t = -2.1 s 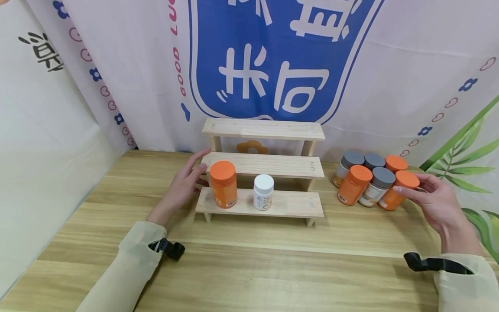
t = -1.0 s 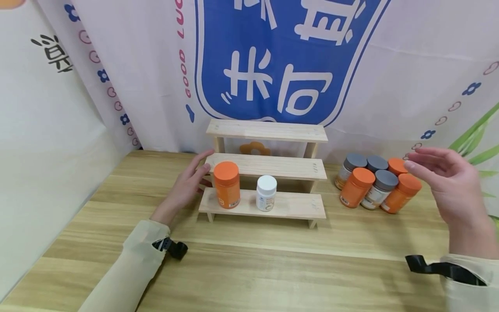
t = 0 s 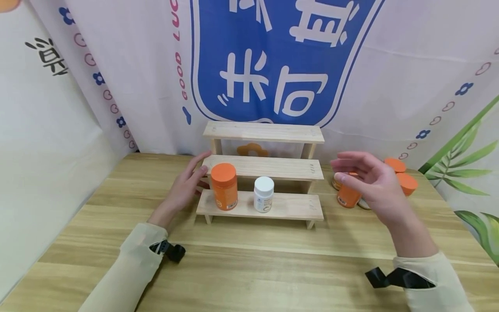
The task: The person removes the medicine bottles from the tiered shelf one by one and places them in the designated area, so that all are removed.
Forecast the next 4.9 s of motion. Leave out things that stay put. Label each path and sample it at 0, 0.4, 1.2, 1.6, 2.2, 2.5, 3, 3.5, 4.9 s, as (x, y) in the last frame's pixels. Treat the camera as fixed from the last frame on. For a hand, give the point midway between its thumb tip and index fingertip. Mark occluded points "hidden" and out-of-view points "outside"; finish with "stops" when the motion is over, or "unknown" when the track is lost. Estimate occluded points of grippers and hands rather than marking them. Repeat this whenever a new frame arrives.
small white medicine bottle: (264, 195) (264, 195) (264, 195) (263, 195) (263, 195) (265, 196) (271, 194) (283, 191) (353, 209)
right hand: (329, 167) (298, 174) (260, 192) (256, 188) (253, 190) (255, 190) (261, 187) (274, 184) (344, 201)

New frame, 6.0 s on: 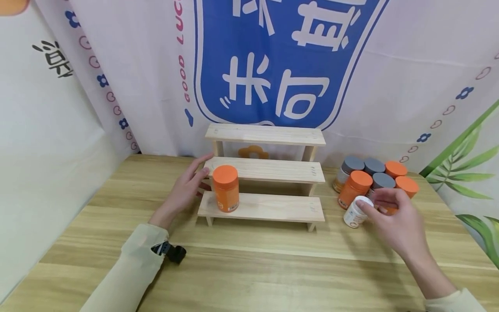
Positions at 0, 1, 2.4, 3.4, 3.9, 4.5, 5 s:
orange medicine bottle: (226, 189) (226, 189) (226, 189) (231, 186) (243, 182) (271, 179) (294, 178)
right hand: (358, 196) (256, 181) (218, 178) (221, 173) (234, 170) (262, 168) (286, 166)

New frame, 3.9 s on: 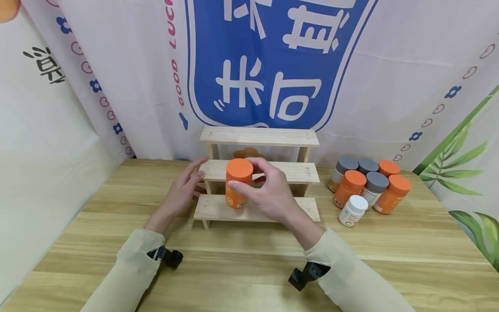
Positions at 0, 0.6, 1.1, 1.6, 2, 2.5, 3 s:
orange medicine bottle: (239, 184) (266, 181) (288, 179) (313, 181) (334, 181) (373, 178) (398, 188)
right hand: (229, 173) (257, 170) (281, 167) (307, 170) (329, 169) (368, 169) (394, 177)

